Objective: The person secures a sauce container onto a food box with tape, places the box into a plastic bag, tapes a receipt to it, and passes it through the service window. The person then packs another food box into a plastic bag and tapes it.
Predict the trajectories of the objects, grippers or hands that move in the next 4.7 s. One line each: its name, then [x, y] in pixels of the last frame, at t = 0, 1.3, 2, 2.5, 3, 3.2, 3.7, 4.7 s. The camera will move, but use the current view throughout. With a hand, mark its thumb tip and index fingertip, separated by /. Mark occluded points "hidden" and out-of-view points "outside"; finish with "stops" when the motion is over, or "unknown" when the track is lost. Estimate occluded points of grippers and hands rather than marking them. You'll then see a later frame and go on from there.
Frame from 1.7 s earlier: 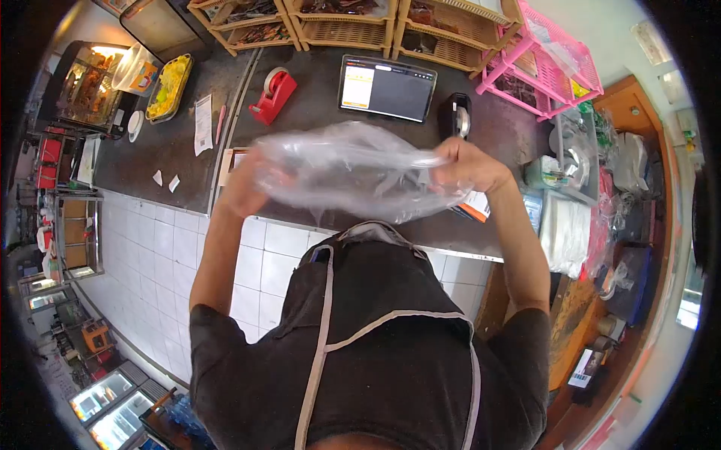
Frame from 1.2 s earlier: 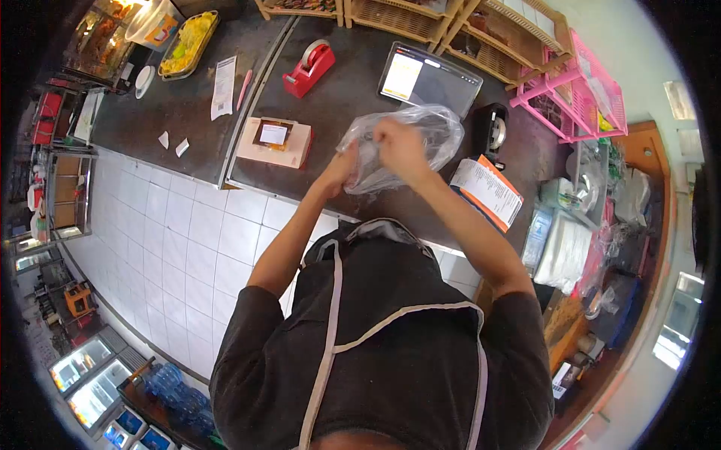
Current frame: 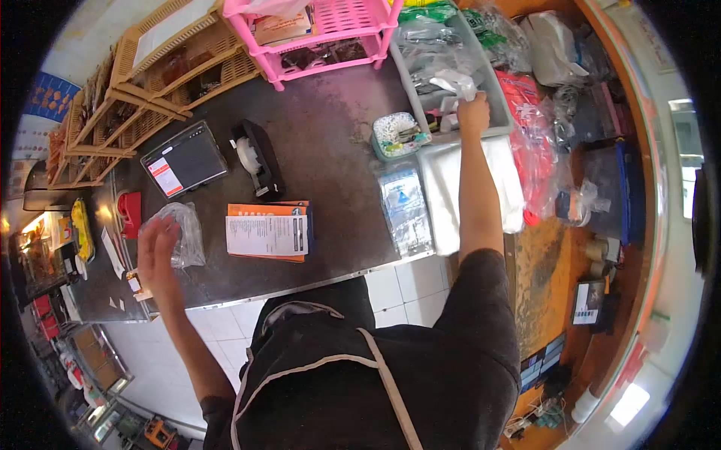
clear plastic bag: hidden hidden hidden hidden hidden [506, 193] [624, 169] [632, 212]
left hand: [160, 235]/[158, 219] [118, 259]/[116, 254] [482, 232]/[481, 197] [477, 228]/[472, 185] [480, 224]/[478, 184] [495, 241]/[499, 203] [566, 195]/[562, 191] [504, 162]/[496, 151]
right hand: [456, 100]/[475, 94] [173, 258]/[170, 252] [480, 206]/[491, 195] [502, 208]/[507, 207] [599, 161]/[600, 149] [523, 200]/[523, 191] [637, 217]/[633, 215] [623, 219]/[628, 208]

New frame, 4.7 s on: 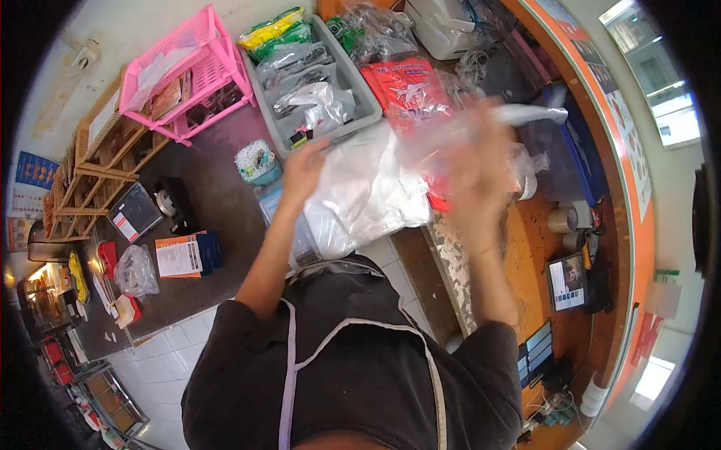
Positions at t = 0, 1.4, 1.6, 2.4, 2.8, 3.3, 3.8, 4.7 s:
clear plastic bag: [467, 135] [138, 354] [137, 348] [119, 329] [123, 342] [153, 348] [141, 346] [151, 337]
left hand: [325, 153]/[326, 144] [137, 343]/[138, 341] [129, 348]/[131, 346] [124, 339]/[122, 341] [136, 345]/[125, 346] [152, 367]/[154, 370] [142, 353]/[140, 351] [128, 334]/[134, 332]
right hand: [452, 153]/[454, 133] [139, 348]/[145, 342] [149, 310]/[150, 314] [135, 318]/[136, 316] [125, 352]/[124, 347] [135, 255]/[127, 247] [129, 312]/[119, 284] [172, 309]/[169, 300]

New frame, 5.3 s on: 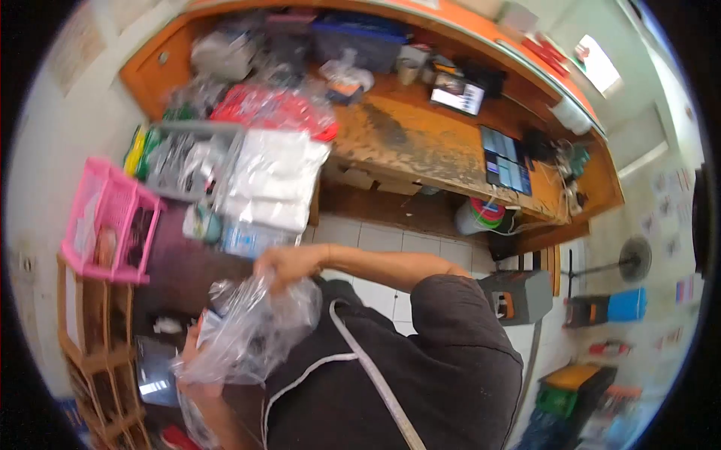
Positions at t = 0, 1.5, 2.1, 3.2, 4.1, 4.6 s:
clear plastic bag: [250, 328] [236, 275] [245, 278] [245, 245] stops
left hand: [207, 360]/[201, 327] [212, 286]/[201, 289] [272, 270]/[241, 256] [227, 231]/[214, 223] [208, 153]/[206, 154] [204, 156]/[201, 158]
right hand: [275, 282]/[263, 276] [266, 260]/[229, 267] [201, 149]/[202, 144] [208, 137]/[210, 136] [413, 199]/[410, 202] [401, 208]/[399, 209]

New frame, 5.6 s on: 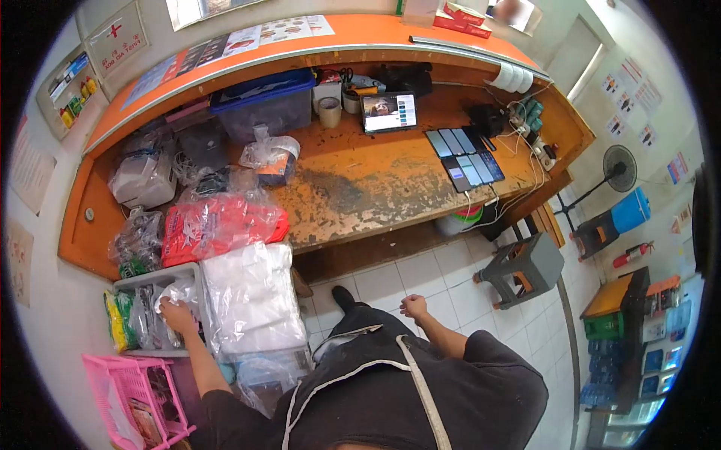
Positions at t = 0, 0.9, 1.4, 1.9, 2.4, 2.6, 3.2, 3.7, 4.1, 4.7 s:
clear plastic bag: [268, 380] [268, 380] [268, 380] [268, 380] [268, 380] [268, 380] [279, 397] [289, 407] [295, 402] [265, 412]
small clear plastic packet: hidden hidden hidden [199, 230] [194, 249] [202, 230] [246, 302] hidden hidden hidden
left hand: [179, 302]/[169, 299] [180, 304]/[179, 307] [143, 307]/[142, 308] [208, 253]/[199, 255] [202, 258]/[176, 250] [209, 253]/[202, 247] [283, 435]/[291, 442] [303, 432]/[296, 430] [298, 435]/[298, 435] [296, 448]/outside
right hand: [402, 300]/[401, 301] [389, 247]/[388, 249] [387, 266]/[388, 269] [214, 233]/[211, 231] [213, 246]/[207, 237] [218, 237]/[210, 220] [253, 302]/[249, 301] [314, 399]/[302, 404] [292, 394]/[273, 386] [276, 391]/[252, 385]

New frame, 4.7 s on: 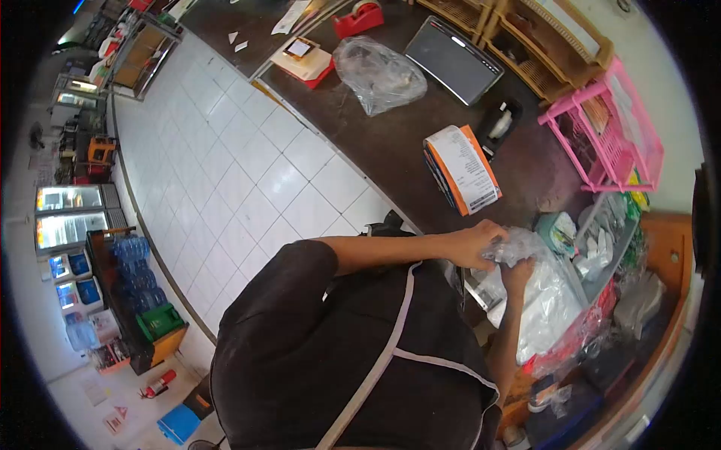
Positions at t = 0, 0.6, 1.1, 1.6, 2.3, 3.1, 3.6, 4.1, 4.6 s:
white printed receipt: [292, 16] [292, 16] [292, 16] [295, 15] outside [333, 52] [353, 54] [374, 91] [376, 54]
left hand: [491, 265]/[504, 241] [328, 162]/[330, 154] [246, 138]/[249, 135] [283, 22]/[272, 23] outside [292, 66]/[302, 73] [303, 72]/[314, 79] [316, 100]/[327, 107] [348, 41]/[360, 34]
right hand: [501, 259]/[523, 250] [528, 224]/[524, 226] [368, 132]/[366, 134] [316, 94]/[320, 96] [295, 43]/[301, 44] outside outside [399, 32]/[445, 27] [439, 93]/[472, 94]

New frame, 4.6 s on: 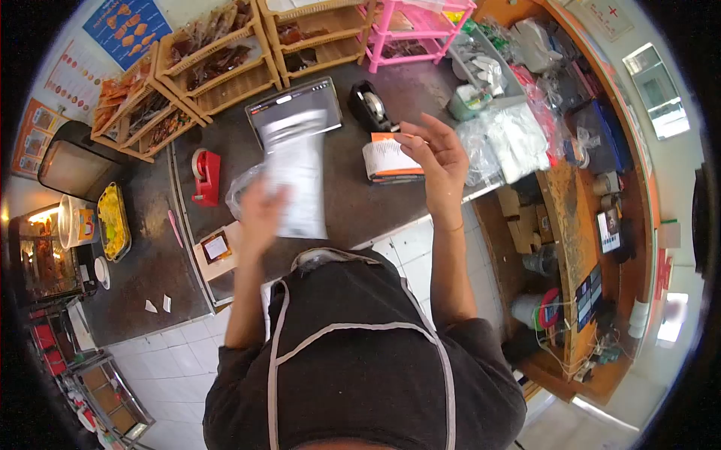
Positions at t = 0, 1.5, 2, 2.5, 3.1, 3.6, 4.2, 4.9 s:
clear plastic bag: [242, 191] [242, 191] [242, 191] [242, 191] [242, 191] [288, 193] [268, 180] [258, 175]
white printed receipt: [295, 174] [173, 243] stops
beige and red food box with taped sauce packet: [219, 251] [219, 251] [219, 251] [222, 257] [266, 184] [270, 183] [250, 182] [230, 203]
left hand: [280, 191]/[274, 176] [370, 153]/[342, 161] [192, 270]/[195, 275] [195, 266]/[204, 266] [235, 189]/[243, 194] [237, 191]/[239, 188] [206, 183]/[198, 179] [216, 144]/[221, 141]
right hand: [414, 142]/[420, 118] [434, 138]/[435, 131] [293, 222]/[289, 224] [214, 244]/[242, 230] [273, 169]/[289, 164] [302, 160]/[301, 159] [281, 137]/[285, 121] [215, 153]/[212, 127]

